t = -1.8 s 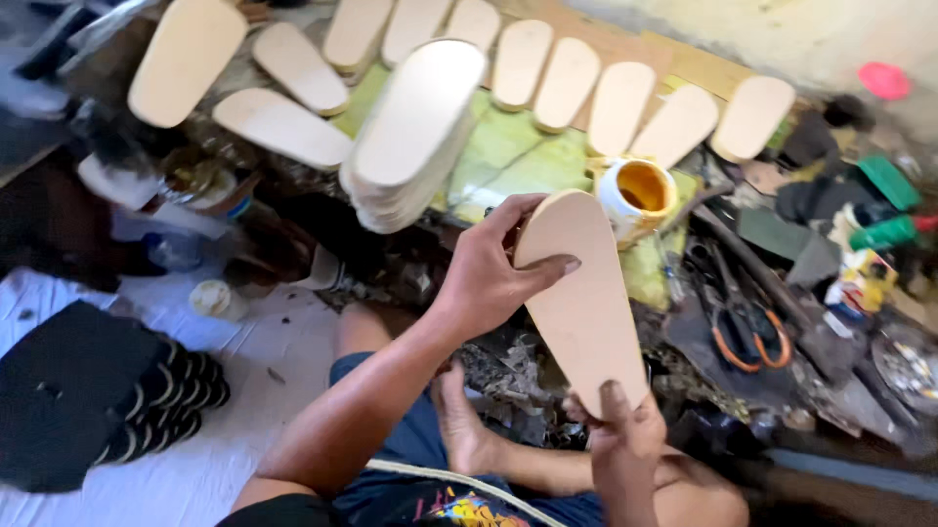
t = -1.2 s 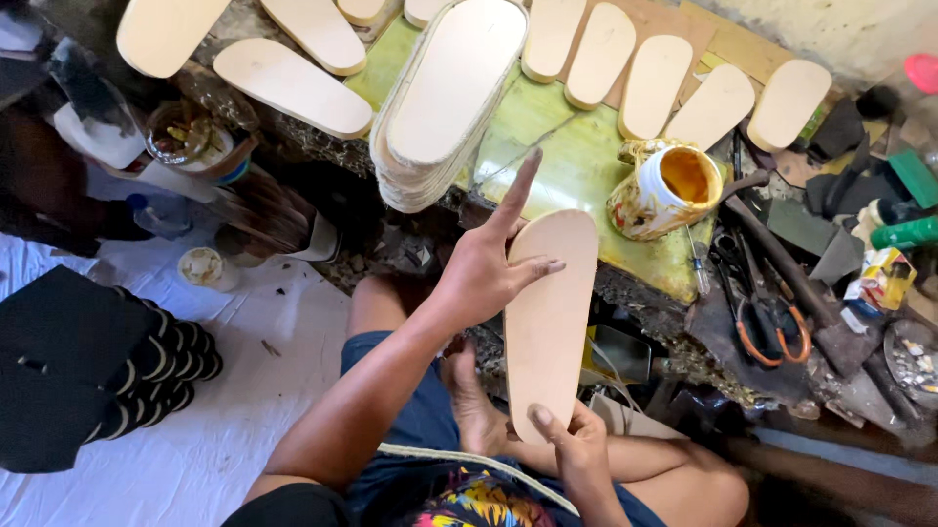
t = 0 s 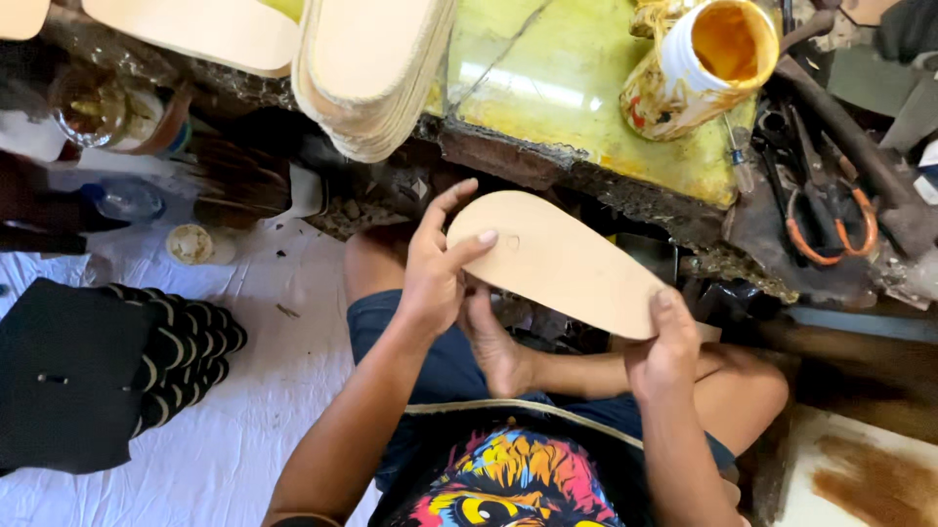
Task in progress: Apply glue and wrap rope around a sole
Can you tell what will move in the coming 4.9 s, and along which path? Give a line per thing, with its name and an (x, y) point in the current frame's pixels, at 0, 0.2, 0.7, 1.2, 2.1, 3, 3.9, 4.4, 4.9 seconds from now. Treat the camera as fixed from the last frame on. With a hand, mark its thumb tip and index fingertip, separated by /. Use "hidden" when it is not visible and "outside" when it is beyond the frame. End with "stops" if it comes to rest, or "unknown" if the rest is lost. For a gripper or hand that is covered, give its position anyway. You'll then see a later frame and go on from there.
beige foam sole with yellow edge: (560, 263) (578, 312) (352, 279) (418, 277) (390, 288) (390, 288) (381, 297) stops
braided jute rope: (528, 407) (528, 407) (402, 428) (485, 420) (485, 420) (485, 420) (453, 415) (489, 374) (529, 395)
left hand: (493, 236)/(472, 185) (497, 318)/(501, 274) (335, 336)/(327, 328) (434, 376)/(420, 372) (468, 357)/(477, 334) (467, 362)/(472, 343) (348, 367)/(356, 381) (407, 373)/(400, 343) (463, 338)/(451, 313)
right hand: (654, 296)/(647, 286) (701, 278)/(705, 256) (425, 410)/(420, 393) (453, 356)/(459, 333) (497, 330)/(485, 332) (460, 307)/(448, 291) (457, 431)/(457, 415) (517, 387)/(522, 374) (492, 352)/(487, 328)

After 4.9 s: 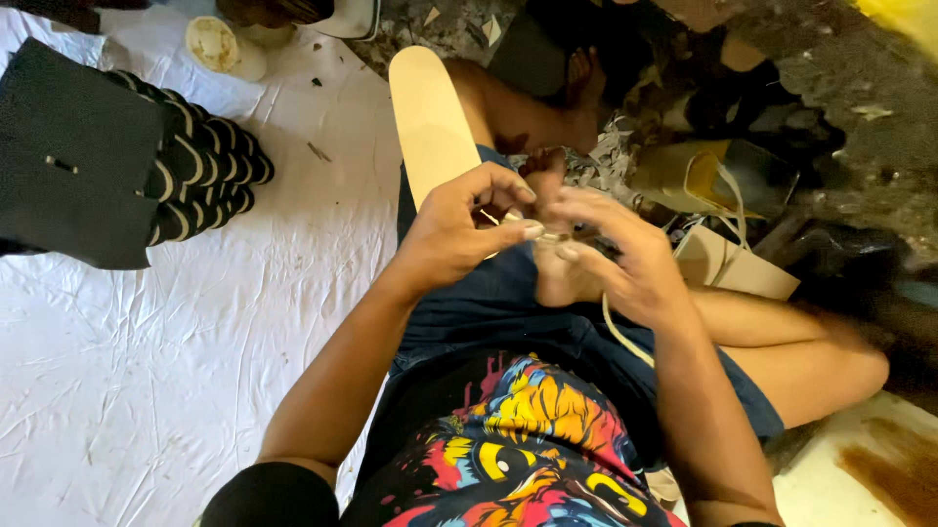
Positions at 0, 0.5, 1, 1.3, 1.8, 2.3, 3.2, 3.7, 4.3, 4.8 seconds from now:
beige foam sole with yellow edge: (437, 143) (450, 156) (423, 198) (452, 215) (492, 220) (488, 224) (478, 241) (492, 248) stops
braided jute rope: (608, 315) (614, 318) (590, 309) (594, 315) (598, 323) (597, 320) (636, 311) (667, 332) (709, 349) (743, 366)
left hand: (534, 224)/(525, 189) (444, 172)/(407, 150) (410, 227)/(380, 177) (481, 236)/(492, 176) (532, 243)/(531, 222) (539, 245)/(532, 233) (528, 230)/(536, 185) (618, 193)/(655, 177) (643, 209)/(653, 199) (728, 176)/(719, 167)
right hand: (564, 250)/(564, 219) (529, 228)/(529, 223) (536, 243)/(563, 222) (556, 245)/(581, 220) (622, 254)/(616, 235) (598, 255)/(590, 244) (684, 255)/(676, 248) (871, 183)/(854, 180) outside outside

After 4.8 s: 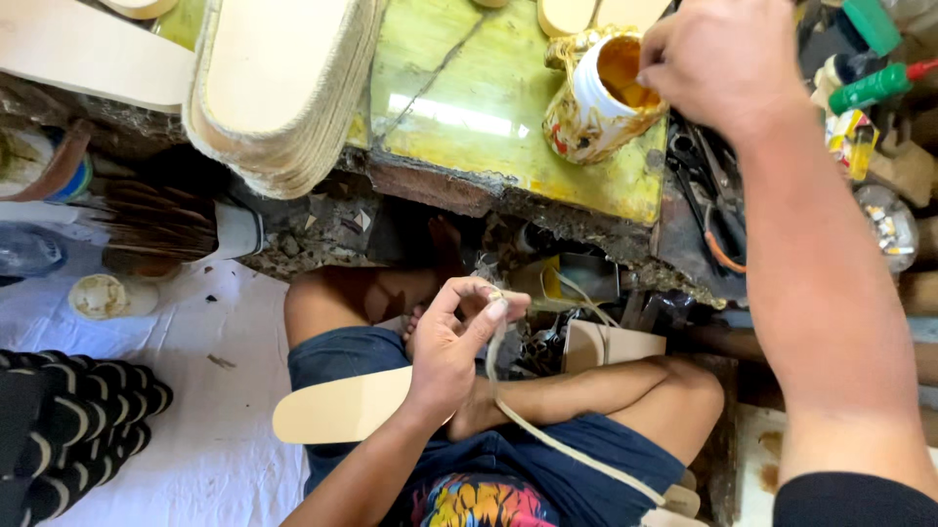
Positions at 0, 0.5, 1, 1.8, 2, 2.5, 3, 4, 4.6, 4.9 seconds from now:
beige foam sole with yellow edge: (363, 405) (363, 405) (363, 405) (363, 405) (363, 405) (363, 405) (363, 405) (344, 380) (355, 390) (357, 392)
braided jute rope: (539, 435) (557, 447) (551, 455) (564, 450) (569, 450) (548, 440) (693, 446) (431, 367) stops
small screwdriver-like glue applicator: (756, 150) (739, 120) (590, 323) (585, 314) (688, 244) (671, 192) stops
left hand: (500, 308)/(494, 304) (523, 308)/(518, 298) (518, 320)/(510, 310) (531, 323)/(522, 310) (534, 322)/(520, 300) (521, 314)/(473, 251) (403, 303)/(382, 273) (369, 375)/(359, 359) (382, 381)/(378, 363) (391, 389)/(385, 362)
right hand: (659, 65)/(660, 55) (760, 131)/(763, 124) (604, 325)/(604, 321) (610, 316)/(609, 313) (688, 263)/(691, 256) (564, 285)/(545, 287) (581, 325)/(566, 324) (446, 363)/(446, 359) stops

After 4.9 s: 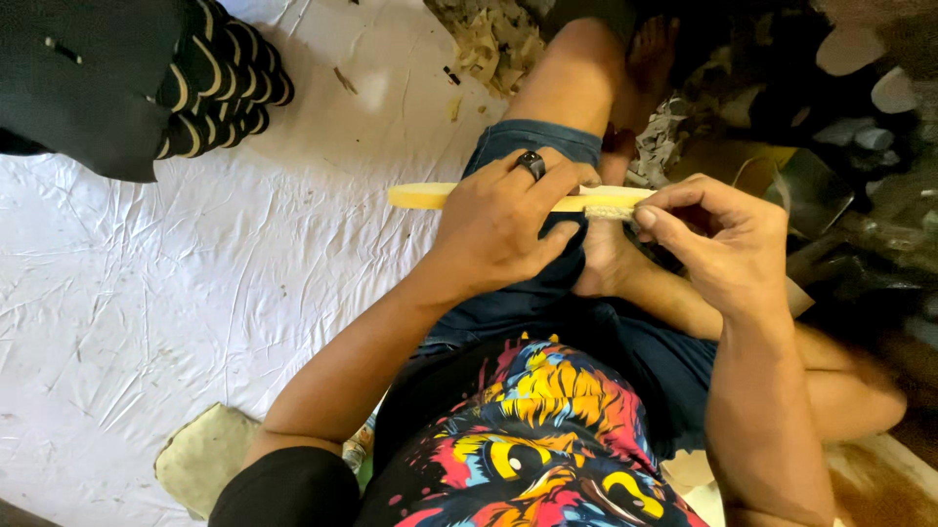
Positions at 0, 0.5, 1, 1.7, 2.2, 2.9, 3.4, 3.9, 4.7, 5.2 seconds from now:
beige foam sole with yellow edge: (525, 199) (527, 196) (532, 192) (532, 188) (529, 192) (611, 215) (720, 250) (773, 288) (744, 270) (720, 278)
braided jute rope: (616, 214) (628, 224) (647, 219) (683, 214) (747, 275) (724, 258) (856, 243) outside (897, 278) (845, 272)
left hand: (572, 219)/(588, 182) (589, 209)/(577, 196) (584, 206)/(582, 193) (581, 202)/(575, 192) (572, 207)/(568, 193) (648, 276)/(693, 144) (765, 302)/(825, 167) (805, 353)/(887, 223) (733, 344)/(826, 233) (711, 353)/(797, 243)
right hand: (640, 213)/(647, 212) (649, 235)/(659, 226) (660, 222)/(669, 231) (645, 207)/(664, 219) (617, 214)/(666, 166) (667, 263)/(707, 225) (803, 261)/(797, 242) (911, 284)/(930, 268) (820, 280)/(838, 273) (778, 274)/(786, 280)

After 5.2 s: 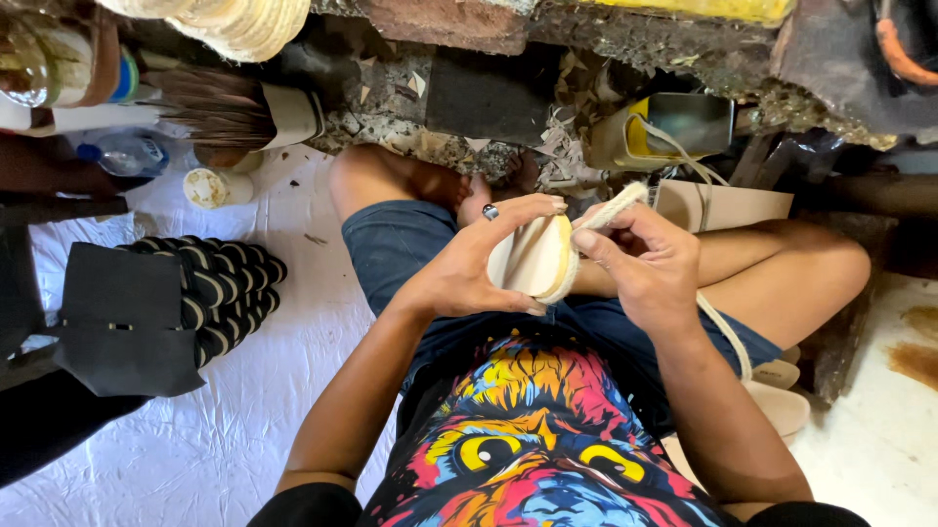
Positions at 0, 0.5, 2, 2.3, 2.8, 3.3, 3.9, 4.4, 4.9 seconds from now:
beige foam sole with yellow edge: (533, 259) (527, 254) (509, 238) (508, 240) (485, 252) (487, 256) (487, 259) (500, 258) (519, 277)
braided jute rope: (616, 206) (596, 207) (608, 237) (602, 234) (578, 268) (571, 271) (553, 276) (584, 282) (601, 287)
left hand: (545, 317)/(557, 210) (540, 284)/(535, 218) (510, 282)/(497, 278) (508, 284)/(494, 281) (477, 303)/(473, 289) (470, 317)/(466, 306) (472, 342)/(456, 305) (493, 326)/(491, 268) (494, 332)/(507, 281)
right hand: (573, 234)/(585, 234) (564, 238)/(575, 224) (556, 250)/(563, 244) (546, 253)/(555, 246) (537, 271)/(542, 263) (515, 268)/(524, 263) (488, 292)/(501, 278) (530, 294)/(538, 278) (545, 282)/(547, 280)

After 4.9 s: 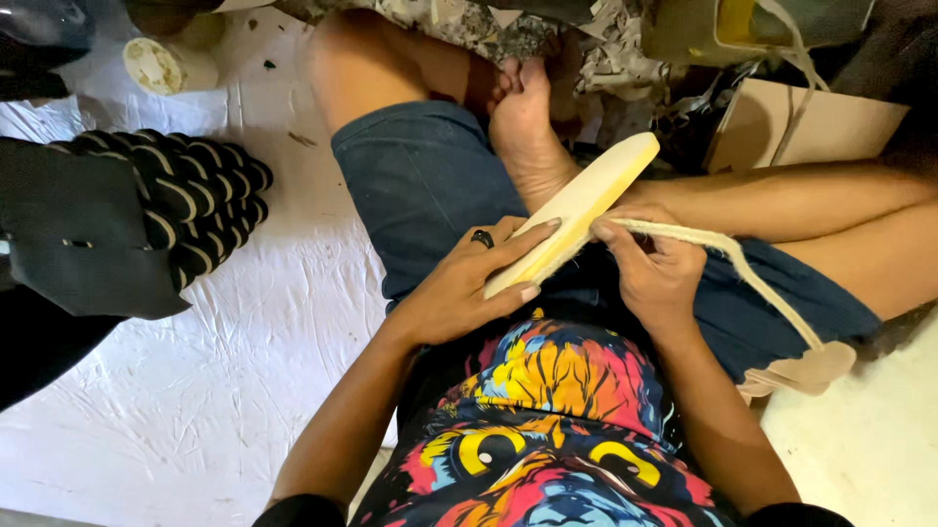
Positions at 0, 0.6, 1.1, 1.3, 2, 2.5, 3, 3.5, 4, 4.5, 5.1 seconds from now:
beige foam sole with yellow edge: (572, 217) (566, 217) (590, 243) (590, 252) (636, 270) (617, 271) (621, 274) (672, 291) (718, 321) (714, 325) (784, 339)
braided jute rope: (677, 231) (670, 226) (687, 268) (704, 263) (768, 274) (750, 264) (749, 247) (812, 300) (865, 322) (870, 320) (919, 377)
left hand: (533, 288)/(554, 220) (536, 284)/(554, 216) (566, 304)/(579, 224) (599, 296)/(610, 204) (613, 322)/(648, 252) (600, 319)/(630, 247) (612, 332)/(644, 243) (736, 333)/(777, 247) (741, 363)/(810, 284) (736, 362)/(807, 284) (845, 397)/(906, 279)
right hand: (600, 219)/(603, 216) (583, 216)/(595, 212) (583, 265)/(616, 257) (626, 263)/(639, 247) (704, 250)/(723, 249) (682, 242)/(707, 240) (663, 258)/(717, 234) (803, 300)/(814, 284) (835, 307)/(839, 300) (826, 300)/(824, 294) (899, 350)/(908, 344)

